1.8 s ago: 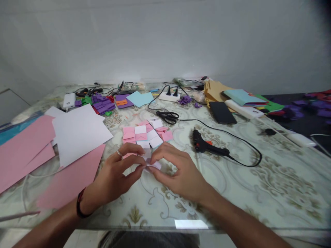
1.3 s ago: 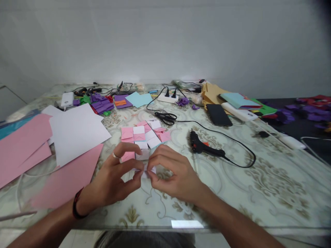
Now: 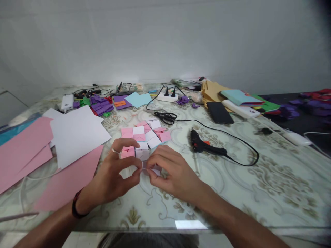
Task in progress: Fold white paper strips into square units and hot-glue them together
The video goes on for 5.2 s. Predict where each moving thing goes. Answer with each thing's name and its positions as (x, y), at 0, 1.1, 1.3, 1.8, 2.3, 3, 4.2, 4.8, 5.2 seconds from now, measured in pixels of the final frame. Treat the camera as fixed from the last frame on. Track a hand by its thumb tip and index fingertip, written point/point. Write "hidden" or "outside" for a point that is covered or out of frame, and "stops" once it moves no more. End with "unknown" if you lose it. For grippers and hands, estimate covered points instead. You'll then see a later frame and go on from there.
small folded white paper: (145, 169) (145, 162) (145, 163) (144, 168) (145, 165) (141, 168) (142, 158) (148, 167) (148, 161)
left hand: (135, 165)/(141, 170) (136, 161)/(140, 160) (137, 162)/(141, 156) (143, 169)/(145, 172) (138, 163)/(141, 167) (142, 163)/(146, 165) (142, 165)/(140, 147) (139, 167)/(143, 166) (134, 164)/(139, 158)
right hand: (151, 167)/(151, 173) (148, 172)/(145, 160) (148, 164)/(147, 163) (151, 170)/(150, 171) (155, 164)/(156, 164) (152, 166)/(146, 173) (153, 156)/(146, 141) (152, 160)/(148, 163) (153, 160)/(144, 160)

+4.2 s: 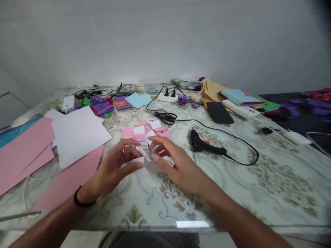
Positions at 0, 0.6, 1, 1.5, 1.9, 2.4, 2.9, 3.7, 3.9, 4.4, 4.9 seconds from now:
small folded white paper: (142, 157) (148, 165) (148, 160) (147, 162) (149, 166) (149, 162) (146, 156) (145, 169) stops
left hand: (142, 164)/(140, 146) (139, 166)/(143, 165) (134, 163)/(139, 157) (137, 168)/(141, 163) (137, 168)/(141, 168) (138, 167)/(138, 168) (134, 165)/(127, 166) (139, 174)/(143, 169) (134, 171)/(142, 170) (134, 174)/(143, 174) (136, 174)/(150, 171)
right hand: (152, 155)/(146, 140) (151, 159)/(148, 162) (152, 159)/(144, 159) (156, 159)/(148, 162) (149, 167)/(141, 165) (152, 166)/(147, 164) (149, 162)/(155, 165) (152, 166)/(147, 170) (151, 167)/(151, 163) (151, 169)/(148, 170) (152, 170)/(145, 172)

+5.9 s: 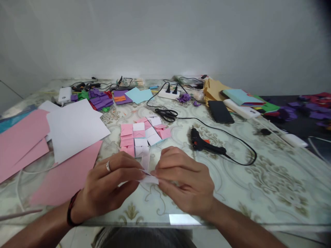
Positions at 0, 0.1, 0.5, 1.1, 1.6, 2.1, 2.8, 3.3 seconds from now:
small folded white paper: (147, 174) (145, 173) (146, 172) (148, 161) (148, 161) (149, 166) (150, 172) (147, 174)
left hand: (139, 176)/(146, 178) (141, 177)/(143, 170) (140, 173)/(144, 171) (140, 166)/(140, 168) (138, 166)/(142, 168) (140, 173)/(144, 177) (138, 169)/(146, 169) (138, 173)/(150, 177)
right hand: (156, 175)/(152, 181) (158, 175)/(153, 181) (153, 172)/(149, 176) (148, 166)/(152, 171) (153, 165)/(146, 166) (150, 169)/(146, 172) (160, 171)/(161, 163) (153, 171)/(149, 176)

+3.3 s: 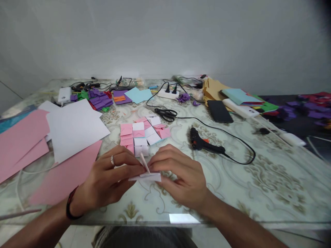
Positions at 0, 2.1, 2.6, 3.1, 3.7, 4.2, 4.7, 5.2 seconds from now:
small folded white paper: (146, 173) (146, 155) (147, 156) (146, 148) (144, 148) (143, 154) (144, 162) (145, 163)
left hand: (138, 172)/(149, 175) (143, 161)/(136, 173) (142, 164)/(132, 175) (138, 158)/(142, 150) (136, 158)/(137, 157) (137, 156)/(140, 157) (140, 161)/(144, 164) (142, 163)/(145, 165)
right hand: (152, 170)/(149, 174) (147, 157)/(150, 166) (145, 159)/(146, 163) (144, 160)/(153, 162) (152, 154)/(152, 154) (151, 153)/(154, 148) (150, 160)/(148, 165) (149, 161)/(149, 165)

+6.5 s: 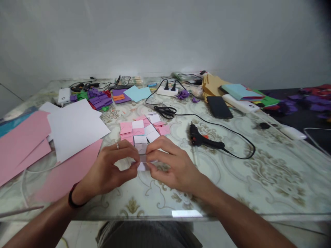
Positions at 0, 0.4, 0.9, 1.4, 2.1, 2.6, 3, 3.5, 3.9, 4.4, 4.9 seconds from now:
small folded white paper: (143, 162) (147, 158) (143, 165) (138, 156) (145, 151) (145, 151) (145, 156) (141, 158) (140, 155) (139, 147) (138, 153)
left hand: (135, 163)/(140, 165) (123, 147)/(125, 150) (138, 164)/(144, 166) (129, 155)/(132, 160) (137, 158)/(137, 150) (139, 158)/(139, 157) (136, 163)/(135, 165) (130, 149)/(140, 150) (142, 156)/(142, 155) (137, 149)/(132, 161) (139, 157)/(139, 155)
right hand: (150, 160)/(147, 167) (155, 155)/(155, 160) (147, 162)/(146, 168) (158, 153)/(157, 158) (153, 147)/(153, 149) (148, 151)/(146, 142) (146, 163)/(141, 146) (152, 154)/(150, 157) (154, 158)/(142, 154) (154, 148)/(151, 147) (146, 156)/(142, 140)

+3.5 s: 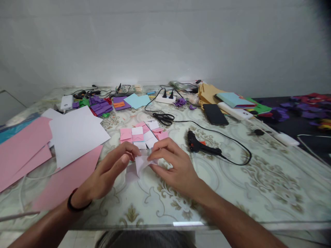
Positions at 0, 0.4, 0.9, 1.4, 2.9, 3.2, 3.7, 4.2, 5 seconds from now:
small folded white paper: (141, 164) (139, 161) (139, 153) (138, 159) (137, 157) (142, 161) (147, 169) (147, 167) (139, 156)
left hand: (131, 155)/(139, 156) (142, 162)/(141, 161) (137, 155)/(132, 166) (139, 163)/(138, 161) (139, 156)/(137, 161) (137, 161)/(138, 157) (130, 165)/(137, 161) (140, 168)/(142, 156) (133, 155)/(131, 161)
right hand: (151, 160)/(149, 163) (153, 164)/(142, 160) (153, 154)/(150, 154) (146, 162)/(142, 146) (144, 164)/(144, 156) (146, 165)/(143, 153) (143, 163)/(142, 157) (148, 161)/(144, 155) (144, 164)/(145, 136)

